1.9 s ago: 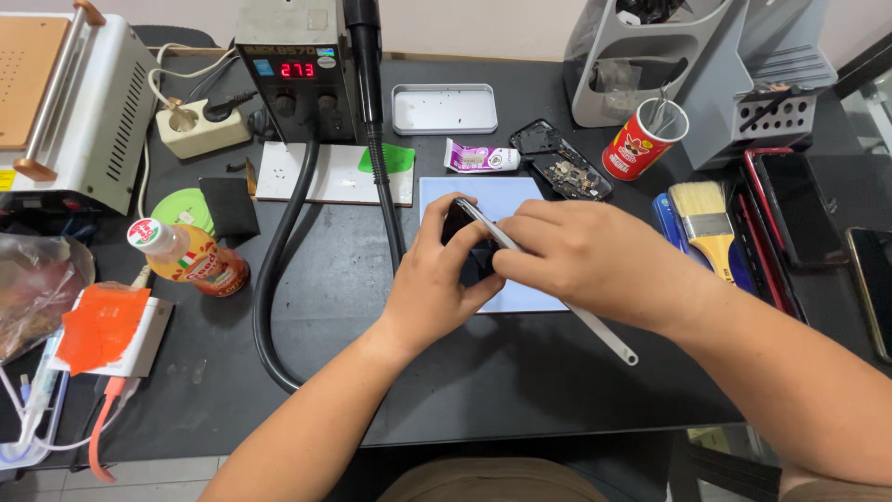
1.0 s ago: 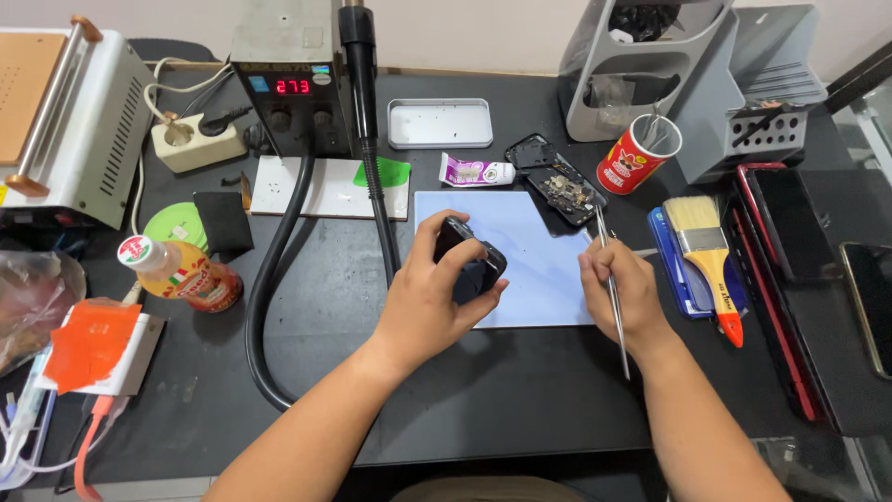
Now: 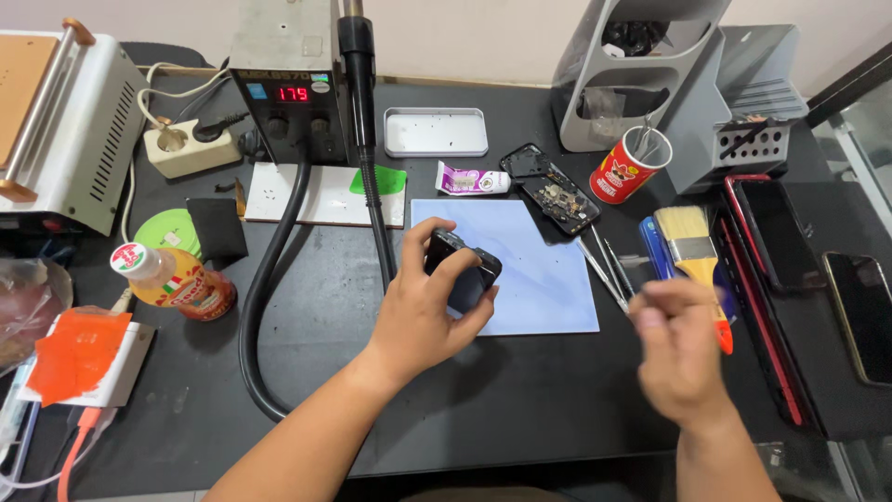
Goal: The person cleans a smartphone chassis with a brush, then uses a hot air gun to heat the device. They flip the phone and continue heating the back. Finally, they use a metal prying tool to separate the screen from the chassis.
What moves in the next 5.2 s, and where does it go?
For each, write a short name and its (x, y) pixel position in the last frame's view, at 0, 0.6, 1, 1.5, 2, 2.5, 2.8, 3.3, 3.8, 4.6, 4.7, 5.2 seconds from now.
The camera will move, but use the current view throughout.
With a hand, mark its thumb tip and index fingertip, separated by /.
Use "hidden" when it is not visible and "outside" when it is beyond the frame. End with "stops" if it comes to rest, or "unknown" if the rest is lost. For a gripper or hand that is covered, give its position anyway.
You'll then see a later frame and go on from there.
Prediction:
black phone chassis: (467, 268) (463, 258) (461, 257) (462, 258) (441, 248) (440, 253) (437, 252) (435, 257) (436, 260) stops
phone screen panel with flex cable: (461, 280) (458, 273) (457, 274) (457, 277) (433, 262) (427, 257) (416, 252) (413, 253) (414, 251) (416, 262) (417, 264) (423, 270)
long metal tweezers: (591, 278) (527, 289) (512, 296) (501, 302) (489, 306) (489, 302) (519, 279) (611, 243) (631, 267) (639, 281) stops
left hand: (491, 294)/(475, 255) (483, 294)/(471, 250) (494, 278)/(469, 246) (486, 281)/(466, 249) (464, 265)/(436, 232) (448, 254)/(417, 223) (436, 245)/(386, 198) (436, 249)/(380, 197) (432, 243)/(375, 190) (413, 236)/(361, 190) (415, 234)/(361, 189) (416, 227)/(376, 191)
right hand: (641, 313)/(656, 285) (534, 300)/(527, 278) (517, 299)/(516, 287) (507, 307)/(509, 299) (495, 309)/(499, 305) (490, 303)/(492, 303) (524, 282)/(524, 276) (616, 258)/(619, 252) (614, 253)/(622, 240) outside outside/(544, 491) (477, 259)/(485, 236)

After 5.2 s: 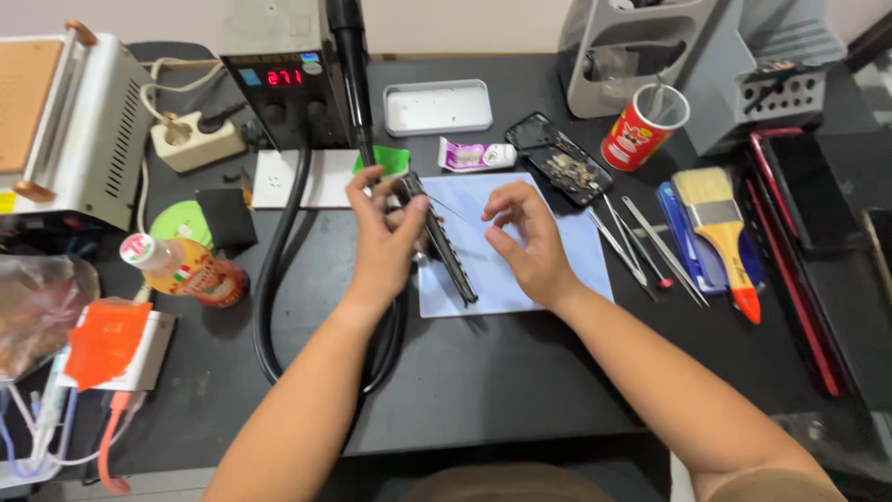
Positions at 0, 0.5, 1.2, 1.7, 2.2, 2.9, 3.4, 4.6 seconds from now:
black phone chassis: (440, 243) (447, 242) (446, 244) (456, 221) (457, 221) (474, 224) (461, 237) (464, 231)
left hand: (423, 206)/(380, 171) (431, 213)/(396, 172) (417, 212)/(394, 175) (408, 206)/(414, 173) (405, 201)/(429, 188) (389, 191)/(415, 182) (419, 204)/(418, 187) (384, 191)/(382, 184)
right hand: (484, 234)/(491, 210) (457, 278)/(464, 195) (460, 272)/(480, 186) (457, 271)/(492, 189) (457, 268)/(486, 194) (492, 247)/(477, 204) (477, 266)/(461, 218) (489, 249)/(466, 218)

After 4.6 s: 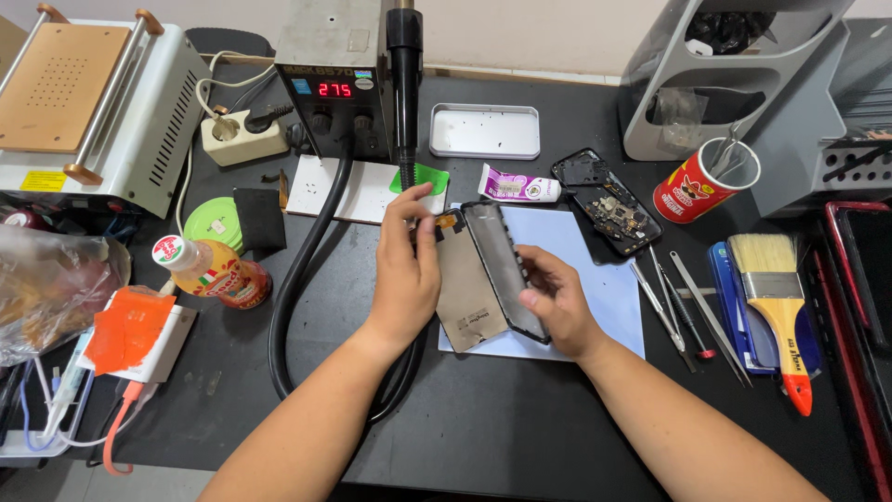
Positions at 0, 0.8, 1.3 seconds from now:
black phone chassis: (503, 271) (517, 269) (524, 273)
phone screen panel with flex cable: (466, 284) (453, 272) (460, 276)
left hand: (428, 221)/(426, 212) (457, 235)/(461, 222) (460, 239)/(466, 230)
right hand: (528, 295)/(507, 255) (527, 254)/(510, 241) (531, 247)/(511, 237)

